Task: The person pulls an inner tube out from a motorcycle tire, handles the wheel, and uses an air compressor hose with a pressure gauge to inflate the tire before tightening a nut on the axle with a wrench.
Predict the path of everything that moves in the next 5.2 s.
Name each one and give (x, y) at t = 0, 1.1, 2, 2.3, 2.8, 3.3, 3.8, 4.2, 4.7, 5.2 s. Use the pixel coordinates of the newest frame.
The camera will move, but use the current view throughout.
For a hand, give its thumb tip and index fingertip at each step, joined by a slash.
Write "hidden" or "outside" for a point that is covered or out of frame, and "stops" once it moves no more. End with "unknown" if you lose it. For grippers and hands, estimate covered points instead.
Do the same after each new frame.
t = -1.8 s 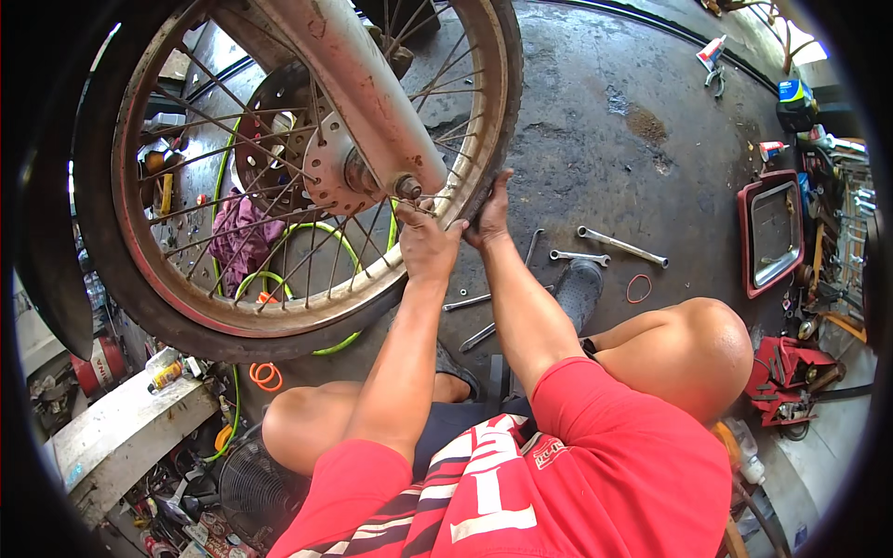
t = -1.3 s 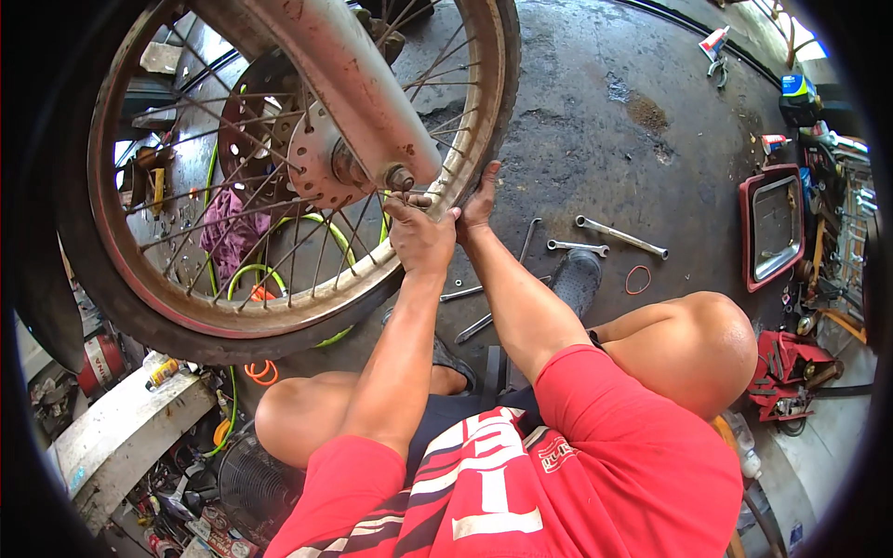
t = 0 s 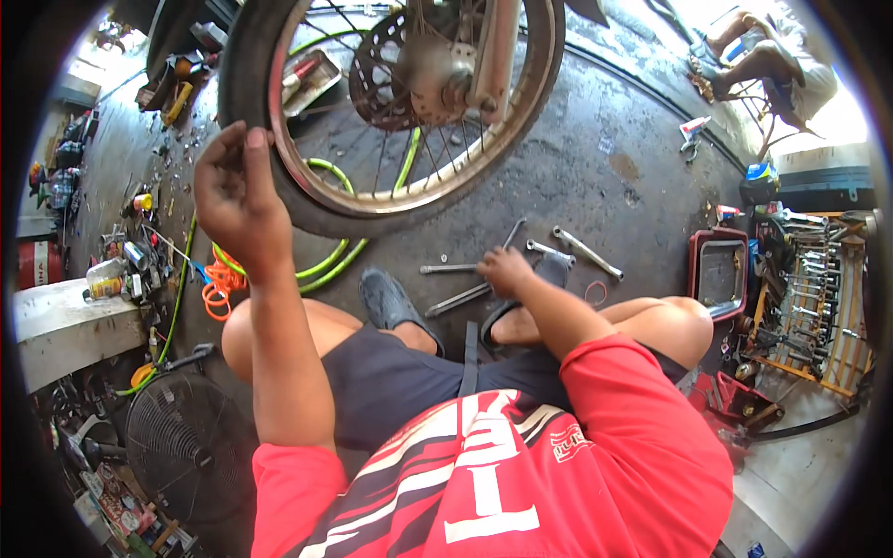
spoked motorcycle front wheel with tire: (398, 70) (396, 68) (375, 68) (373, 72) (371, 66) (390, 59) (400, 63) (405, 60) (402, 62) (395, 63)
flat metal tire lever: (467, 294) (619, 95) outside outside outside outside hidden hidden hidden hidden
left hand: (259, 130)/(240, 123) (268, 111)/(225, 110) (293, 105)/(228, 99) (297, 119)/(241, 114) (303, 143)/(250, 114) (302, 117)/(251, 105) (302, 149)/(263, 141) (285, 104)/(254, 107) (292, 95)/(245, 105) (289, 99)/(247, 101)
right hand: (498, 280)/(490, 270) (668, 162)/(659, 150) (644, 32)/(637, 29) (622, 34)/(614, 32) outside outside outside outside outside outside

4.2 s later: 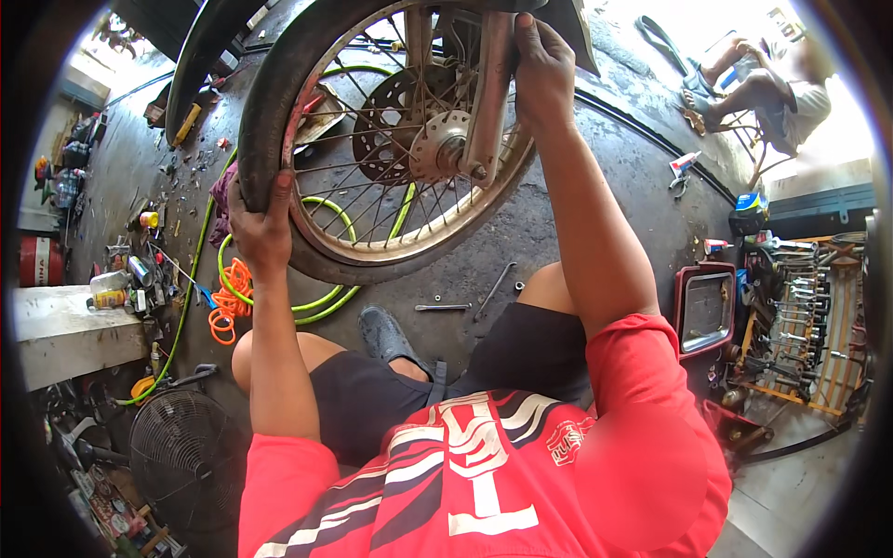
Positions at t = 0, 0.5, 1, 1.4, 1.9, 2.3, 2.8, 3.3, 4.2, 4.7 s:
flat metal tire lever: hidden hidden hidden (561, 61) (548, 97) (478, 26) (468, 21) (482, 32) (467, 24) (513, 23)
left hand: (290, 173)/(261, 166) (296, 166)/(253, 165) (294, 169)/(254, 161) (299, 144)/(256, 138) (313, 100)/(267, 100) (335, 70)/(279, 64) (355, 50)/(296, 28) (345, 55)/(294, 25) (300, 192)/(247, 180) (296, 163)/(240, 153)
right hand: (526, 18)/(504, 19) (530, 15)/(499, 22) (526, 18)/(497, 22) (581, 50)/(581, 42) (655, 137)/(642, 121) (520, 29)/(515, 31) (506, 20)/(511, 20) (508, 30)/(529, 48) (497, 16)/(522, 36) (502, 9)/(518, 27)

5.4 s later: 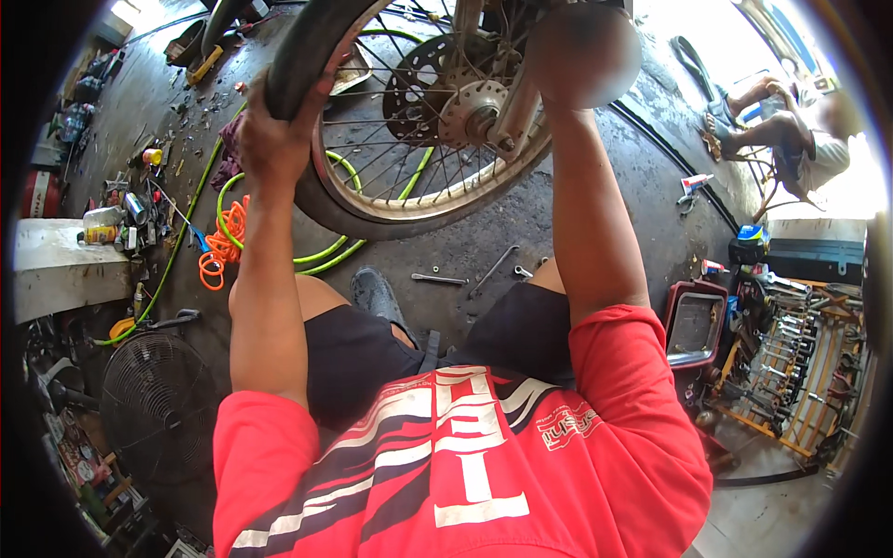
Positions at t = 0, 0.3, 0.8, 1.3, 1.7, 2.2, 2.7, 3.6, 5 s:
spoked motorcycle front wheel with tire: (426, 95) (429, 89) (444, 93) (439, 95) (435, 86) (427, 92) (424, 91) (420, 98) (428, 104)
flat metal tire lever: (579, 21) (579, 29) (583, 236) (585, 241) (632, 119) (611, 86) (587, 58) (557, 27) hidden
left hand: (331, 83)/(272, 71) (328, 100)/(273, 81) (336, 94)/(283, 77) (321, 100)/(275, 89) (330, 91)/(287, 82) (337, 107)/(289, 90) (328, 153)/(289, 121) (326, 100)/(282, 96) (327, 115)/(285, 104)
right hand: outside/(575, 14) (627, 42)/(643, 62) (589, 238)/(581, 230) (586, 195)/(584, 194) (693, 144)/(693, 149) (658, 100)/(661, 109) (627, 77)/(629, 86) (597, 12)/(593, 24) (601, 7)/(600, 28)

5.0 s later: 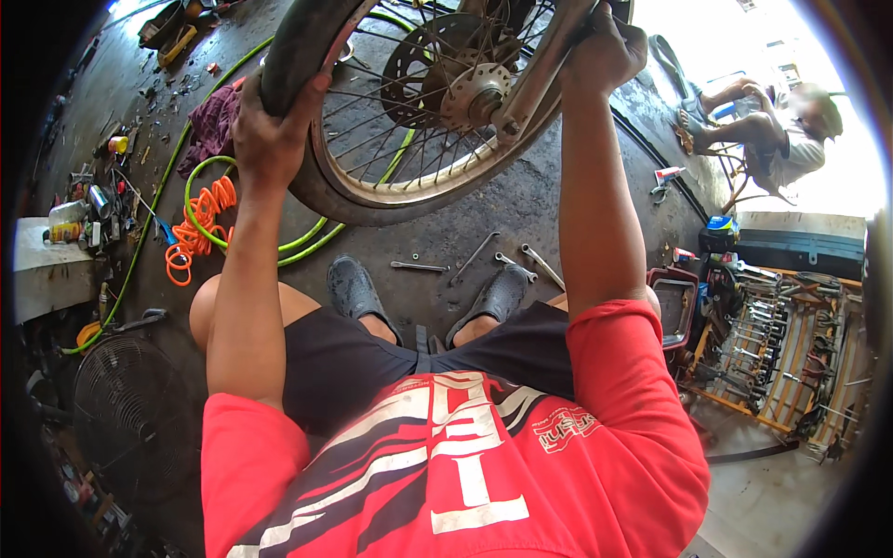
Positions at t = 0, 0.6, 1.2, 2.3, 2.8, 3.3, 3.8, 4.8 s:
flat metal tire lever: hidden hidden (627, 152) (533, 276) stops
left hand: (328, 84)/(277, 72) (326, 103)/(278, 88) (331, 19)/(271, 2) (339, 43)/(270, 31) (351, 38)/(280, 27) (352, 40)/(281, 28) (354, 42)/(284, 28) (360, 36)/(292, 22)
right hand: (617, 7)/(614, 26) (604, 6)/(601, 17) (697, 166)/(702, 170) (446, 204)/(449, 177) (442, 208)/(447, 175) (446, 176)/(477, 182) (446, 177)/(481, 179) (449, 206)/(457, 179)

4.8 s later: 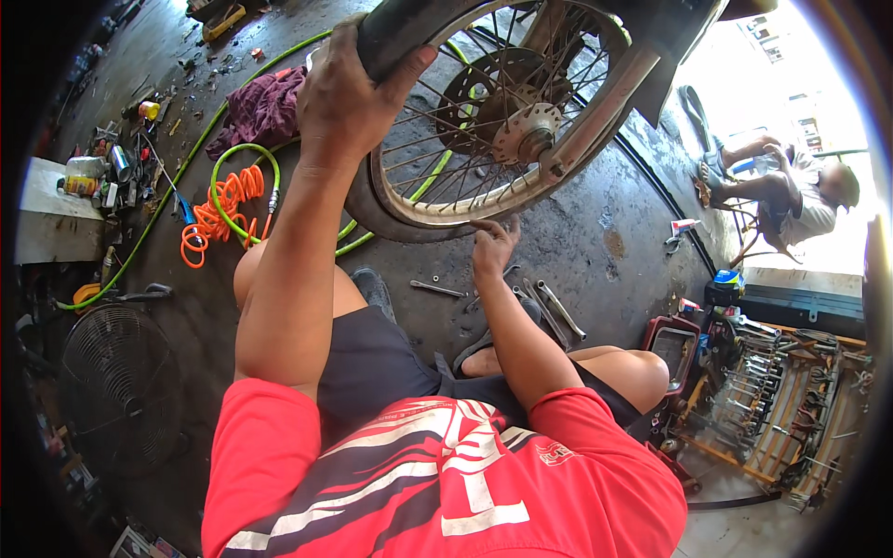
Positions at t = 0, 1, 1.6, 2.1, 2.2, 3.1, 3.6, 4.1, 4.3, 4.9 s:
spoked motorcycle front wheel with tire: (495, 106) (495, 108) (498, 93) (516, 108) (509, 113) (484, 110) stops
blue air blow gun with long nozzle: (183, 208) (183, 208) (183, 208) (183, 208) (183, 208) (183, 208) (183, 208) (198, 218) (152, 235) (111, 227)
orange coiled air hose: (222, 213) (222, 213) (222, 213) (222, 213) (222, 213) (222, 213) (222, 213) (227, 210) (174, 258) (195, 396)
left hand: (440, 52)/(368, 21) (435, 80)/(355, 32) (409, 98)/(337, 42) (369, 71)/(282, 33) (351, 65)/(270, 35) (170, 423)/(192, 420) (193, 231)/(188, 240) (223, 225)/(222, 227) (189, 241)/(184, 243) (128, 229)/(148, 214)
right hand: (476, 231)/(487, 206) (474, 190)/(499, 191) (451, 202)/(473, 199) (459, 185)/(487, 200) (452, 183)/(484, 197) (356, 248)/(356, 257) (376, 299)/(385, 294) (411, 298)/(412, 289) (379, 269)/(379, 260) (191, 242)/(165, 205)

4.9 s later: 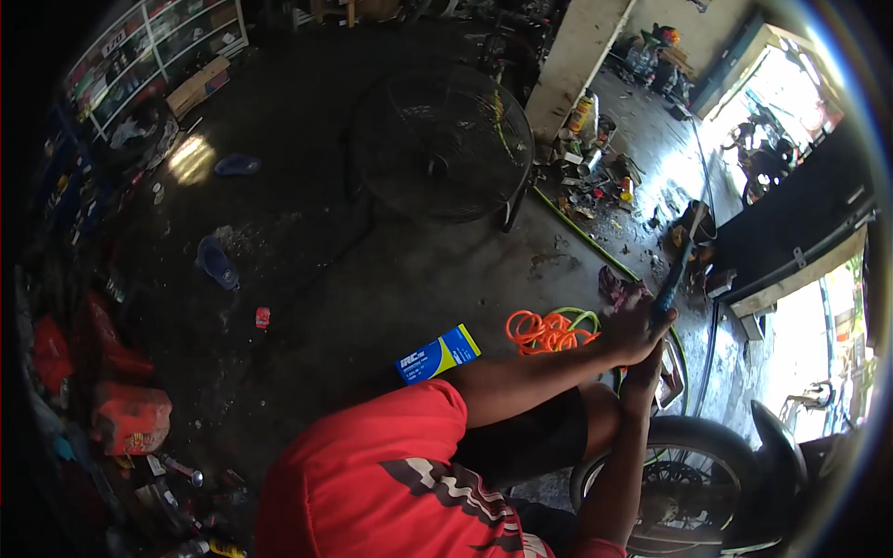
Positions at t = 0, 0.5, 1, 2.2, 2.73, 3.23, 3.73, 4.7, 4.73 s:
blue air blow gun with long nozzle: (670, 290) (593, 276) (551, 294) stops
orange coiled air hose: (550, 332) (543, 349) (531, 346) (513, 375) (527, 352) (553, 352) (543, 363) (626, 445) (624, 451)
tire inflator with pressure gauge: hidden hidden hidden (602, 175) (622, 165) (583, 322) (502, 360) (710, 334) (708, 340)
left hand: (671, 313)/(661, 313) (591, 303)/(574, 310) (554, 243)/(549, 232) (601, 178)/(598, 173) (621, 157)/(610, 155) (631, 294)/(623, 284) (504, 341)/(511, 331) (715, 361)/(712, 365) (710, 372)/(709, 376)
right hand: (641, 347)/(658, 322) (576, 379)/(570, 388) (562, 399)/(564, 399) (558, 407)/(564, 410) (565, 409)/(565, 411) (572, 412)/(577, 411) (583, 453)/(587, 453) (630, 443)/(639, 434) (626, 444)/(633, 437)

